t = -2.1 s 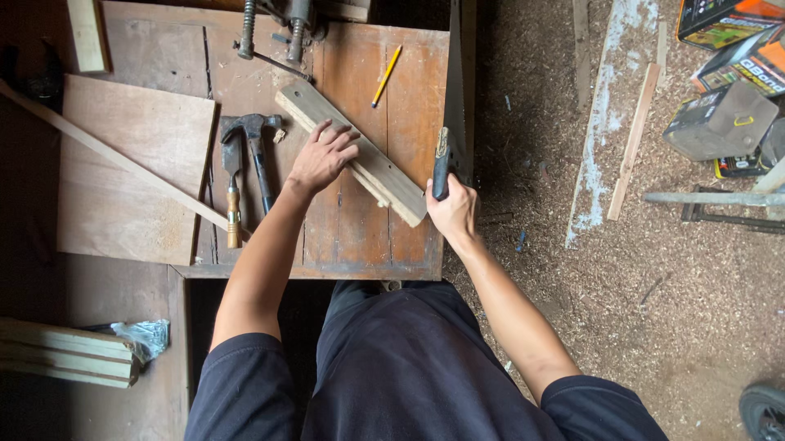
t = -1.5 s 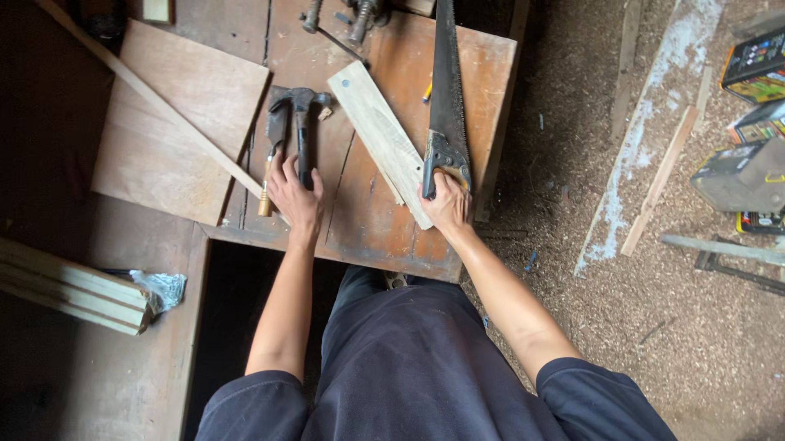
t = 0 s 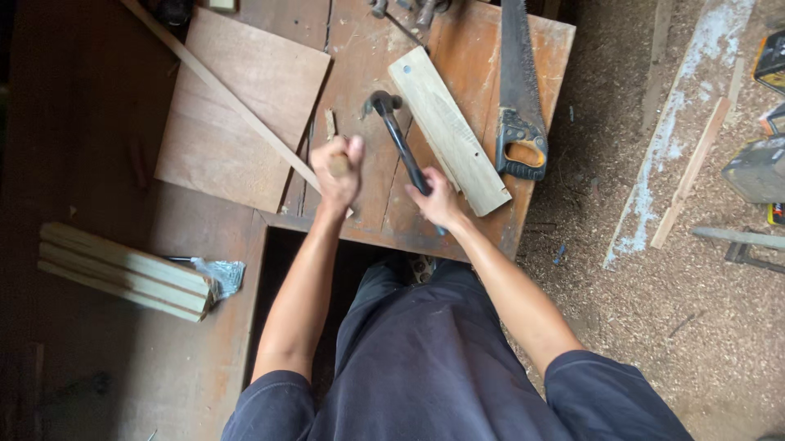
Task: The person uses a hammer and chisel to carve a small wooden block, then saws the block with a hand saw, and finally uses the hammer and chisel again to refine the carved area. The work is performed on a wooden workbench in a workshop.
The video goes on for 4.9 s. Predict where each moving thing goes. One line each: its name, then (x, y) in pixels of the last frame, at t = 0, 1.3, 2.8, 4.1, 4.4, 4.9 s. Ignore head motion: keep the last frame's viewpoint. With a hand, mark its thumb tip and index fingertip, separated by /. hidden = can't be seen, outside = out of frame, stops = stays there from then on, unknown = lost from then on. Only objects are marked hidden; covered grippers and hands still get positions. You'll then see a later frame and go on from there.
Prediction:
claw hammer: (400, 141) (490, 156) (491, 156) (489, 156) (531, 169) (614, 198)
wooden-handled chisel: (339, 163) (495, 231) (456, 171) (497, 222) (497, 221) (495, 206)
left hand: (359, 136)/(348, 164) (512, 216)/(499, 229) (476, 157)/(460, 168) (514, 221)/(500, 216) (509, 215)/(498, 216) (508, 199)/(498, 202)
right hand: (408, 188)/(416, 180) (503, 196)/(494, 199) (500, 195)/(499, 199) (500, 194)/(499, 200) (540, 210)/(533, 213) (636, 265)/(616, 266)

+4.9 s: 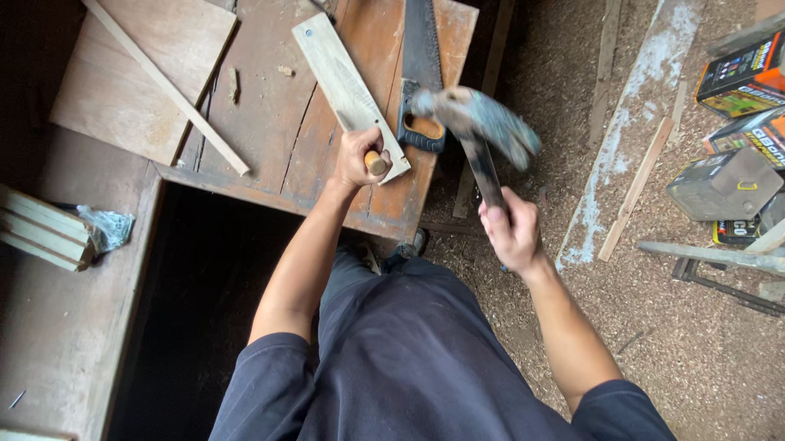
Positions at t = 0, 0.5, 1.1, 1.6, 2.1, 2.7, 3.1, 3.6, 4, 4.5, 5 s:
claw hammer: (480, 149) (460, 217) (444, 201) (420, 181) (402, 162) (405, 146) (404, 158) (367, 200) (377, 208) (379, 204) (394, 188)
wooden-handled chisel: (370, 156) (368, 151) (364, 148) (360, 137) (340, 152) (353, 89) (352, 96) (349, 108) (350, 112) (349, 117) (348, 85)
left hand: (385, 151)/(374, 153) (390, 150)/(373, 146) (381, 141)/(370, 141) (382, 140)/(365, 136) (357, 161)/(344, 156) (366, 108)/(358, 93) (364, 113)/(359, 105) (365, 123)/(355, 110) (363, 132)/(355, 114) (363, 143)/(355, 120) (366, 92)/(352, 83)
right hand: (493, 214)/(484, 220) (469, 253)/(476, 233) (445, 232)/(445, 232) (429, 218)/(436, 216) (407, 202)/(414, 207) (397, 188)/(402, 197) (391, 200)/(398, 213) (376, 226)/(389, 226) (379, 221)/(385, 217) (377, 225)/(387, 222) (387, 216)/(395, 219)

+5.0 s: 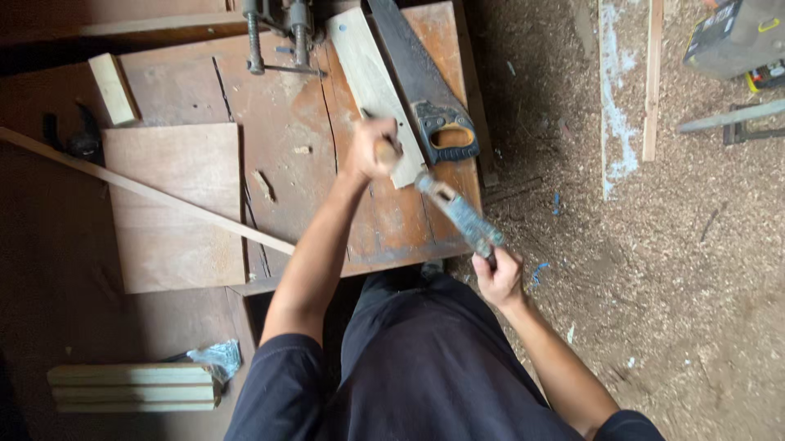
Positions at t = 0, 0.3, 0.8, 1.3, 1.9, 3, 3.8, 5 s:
claw hammer: (466, 220) (487, 189) (482, 177) (475, 167) (436, 187) (435, 144) (399, 122) (406, 127)
wooden-handled chisel: (383, 148) (358, 106) (350, 137) (379, 135) (384, 140) (393, 177) (373, 172) (329, 155)
left hand: (403, 146)/(386, 144) (375, 111)/(364, 112) (367, 134)/(358, 136) (392, 136)/(381, 135) (408, 142)/(385, 140) (411, 193)/(400, 183) (394, 181)/(384, 187) (371, 215)/(353, 189)
right hand: (474, 251)/(479, 247) (484, 239)/(483, 242) (478, 230)/(477, 235) (485, 221)/(490, 223) (460, 226)/(473, 222) (445, 186)/(452, 195) (394, 171)/(414, 167) (413, 169)/(423, 174)

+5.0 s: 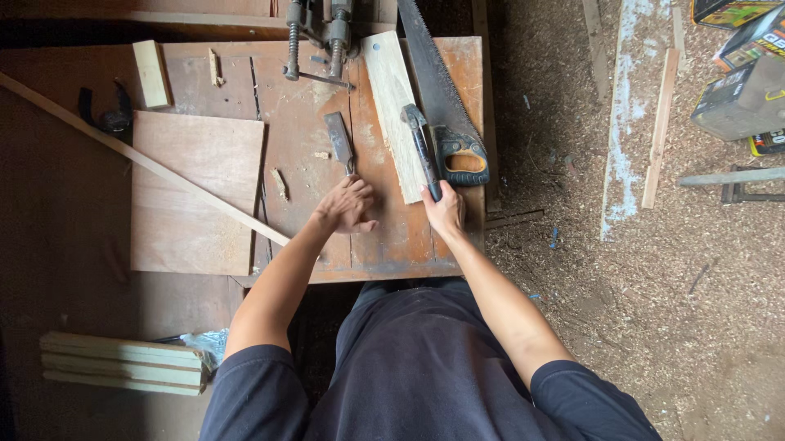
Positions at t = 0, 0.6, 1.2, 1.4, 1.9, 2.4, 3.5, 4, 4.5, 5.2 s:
pale wooden block: (396, 116) (396, 116) (401, 116) (400, 114) (412, 114) (412, 120) (477, 132) (476, 156) (509, 129) (484, 193)
hand saw: (439, 96) (439, 96) (439, 96) (439, 96) (439, 96) (456, 106) (559, 132) (527, 163) (554, 143) (554, 159)
claw hammer: (422, 147) (382, 147) (360, 150) (338, 153) stops
wooden-handled chisel: (347, 164) (356, 177) stops
left hand: (378, 226)/(363, 199) (404, 175)/(387, 173) (367, 175)/(356, 168) (352, 173)/(338, 164) (424, 163)/(406, 145) (425, 179)/(385, 150) (445, 187)/(461, 164) (446, 219)/(465, 192) (493, 138)/(488, 121) (476, 131)/(478, 152)
right hand: (423, 188)/(432, 193) (404, 195)/(411, 182) (401, 207)/(431, 168) (405, 198)/(434, 161) (421, 200)/(426, 177) (451, 196)/(463, 176) (561, 196)/(548, 199) (529, 205)/(529, 206) (552, 202)/(540, 207) (545, 213)/(534, 221)

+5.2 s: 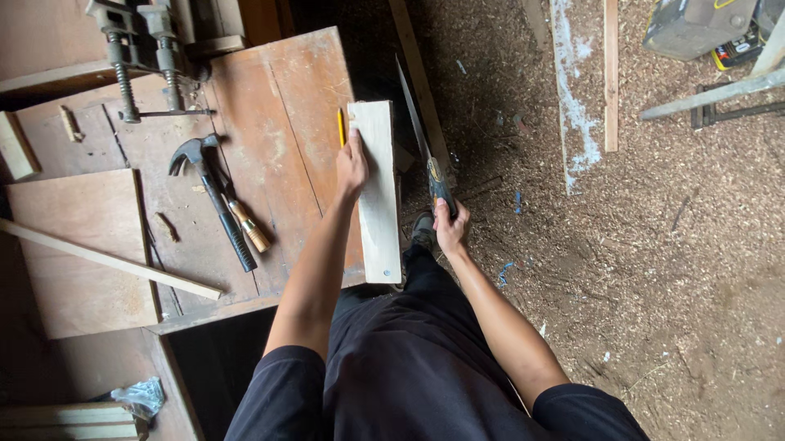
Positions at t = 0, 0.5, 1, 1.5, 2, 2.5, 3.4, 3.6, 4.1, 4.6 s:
pale wooden block: (377, 192) (343, 179) (363, 175) (352, 148) (349, 141) (353, 142) (352, 142) (352, 139) (351, 147) (351, 141)
hand saw: (424, 147) (431, 149) (416, 144) (387, 123) (367, 128) (373, 128) (365, 112) (369, 122) (374, 155) (377, 158)
left hand: (349, 130)/(366, 149) (308, 124)/(314, 128) (371, 143)/(358, 111) (351, 122)/(338, 95) (350, 118)/(337, 86) (352, 118)/(338, 87) (351, 116)/(335, 84) (357, 122)/(341, 88) (351, 120)/(336, 91) (354, 113)/(339, 84)
right hand: (441, 201)/(436, 211) (447, 206)/(441, 219) (430, 206)/(424, 217) (402, 200)/(400, 201) (377, 206)/(378, 209) (382, 182)/(383, 195) (373, 163)/(380, 171) (381, 185)/(383, 192) (389, 217)/(389, 220) (396, 228)/(394, 232)

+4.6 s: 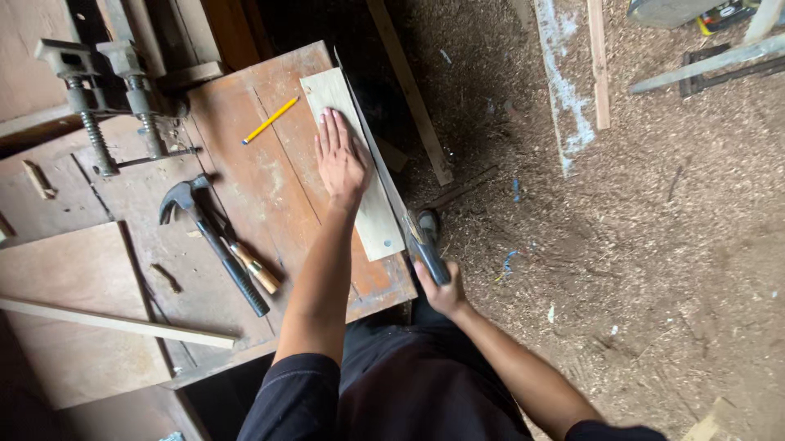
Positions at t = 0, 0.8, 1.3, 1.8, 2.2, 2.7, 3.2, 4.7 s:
hand saw: (392, 190) (378, 154) (374, 160) (376, 149) (433, 200) (405, 220) (404, 207) (402, 223)
right hand: (417, 258)/(414, 260) (408, 237)/(409, 233) (403, 242)/(406, 251) (404, 235)/(409, 245) (439, 271)/(436, 275) (433, 297)/(442, 313) (437, 282)/(434, 290) (425, 296)/(427, 299)

